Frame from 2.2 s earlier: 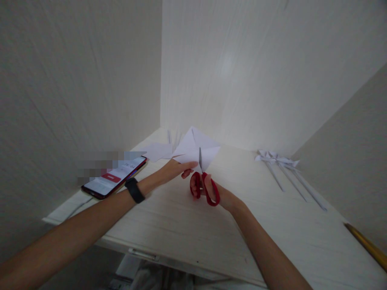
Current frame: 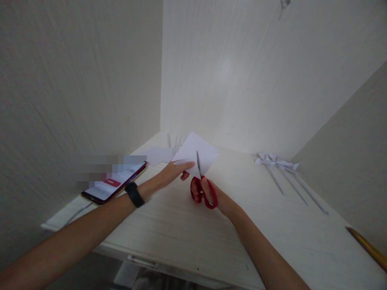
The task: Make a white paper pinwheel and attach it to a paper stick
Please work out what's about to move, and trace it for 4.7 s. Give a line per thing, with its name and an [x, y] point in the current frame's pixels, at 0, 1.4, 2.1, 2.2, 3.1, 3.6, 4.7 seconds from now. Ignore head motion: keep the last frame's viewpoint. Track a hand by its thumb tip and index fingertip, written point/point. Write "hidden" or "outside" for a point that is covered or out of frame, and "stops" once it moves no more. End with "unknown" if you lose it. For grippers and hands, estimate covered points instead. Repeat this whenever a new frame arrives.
white paper square: [195, 153] [197, 157] [196, 157] [196, 157] [201, 174] stops
red-handled scissors: [201, 182] [202, 181] [202, 181] [202, 181] [222, 169] stops
left hand: [193, 162]/[183, 176] [197, 166]/[186, 179] [197, 166]/[186, 177] [197, 165]/[187, 177] [194, 178]/[197, 174] [198, 170]/[196, 173] [199, 169]/[196, 166]
right hand: [202, 176]/[197, 194] [204, 177]/[197, 191] [203, 175]/[198, 192] [203, 175]/[198, 191] [225, 159]/[204, 171] [209, 171]/[202, 163] [210, 170]/[205, 162]

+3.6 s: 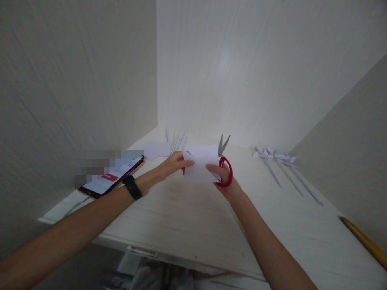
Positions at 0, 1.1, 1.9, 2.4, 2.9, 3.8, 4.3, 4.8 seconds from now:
white paper square: [201, 164] [200, 164] [198, 166] [194, 164] [198, 170] [199, 177] [198, 176] [198, 172]
red-handled scissors: [222, 162] [222, 162] [217, 162] [214, 163] [215, 170] hidden hidden hidden
left hand: [196, 164]/[194, 166] [197, 162]/[194, 160] [197, 162]/[193, 162] [194, 160]/[191, 159] [197, 165]/[196, 164] [198, 174]/[198, 171] [198, 170]/[196, 170] [197, 166]/[195, 168]
right hand: [207, 164]/[200, 156] [208, 163]/[203, 155] [206, 165]/[204, 164] [210, 164]/[211, 166] [211, 169]/[213, 167] unknown

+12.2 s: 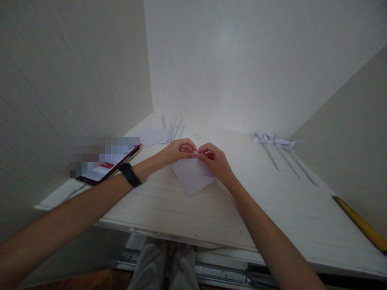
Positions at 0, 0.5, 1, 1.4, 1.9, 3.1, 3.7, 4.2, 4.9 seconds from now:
white paper square: [193, 172] [193, 173] [192, 172] [192, 172] [192, 173] [193, 177] [195, 176] [196, 179] [192, 183]

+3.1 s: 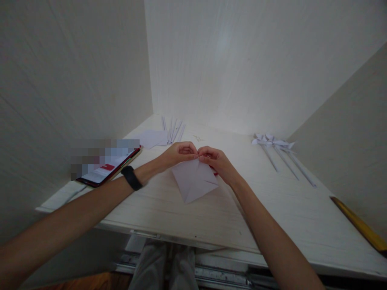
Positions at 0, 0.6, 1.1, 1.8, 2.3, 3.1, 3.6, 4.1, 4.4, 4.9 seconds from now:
white paper square: [194, 178] [196, 177] [197, 180] [193, 185] [186, 176] [188, 172] [187, 170] [179, 166] stops
left hand: [200, 157]/[195, 156] [200, 156]/[195, 155] [200, 157]/[197, 155] [199, 161]/[198, 160] [198, 161]/[198, 161] [198, 159]/[197, 153] [202, 157]/[199, 150] stops

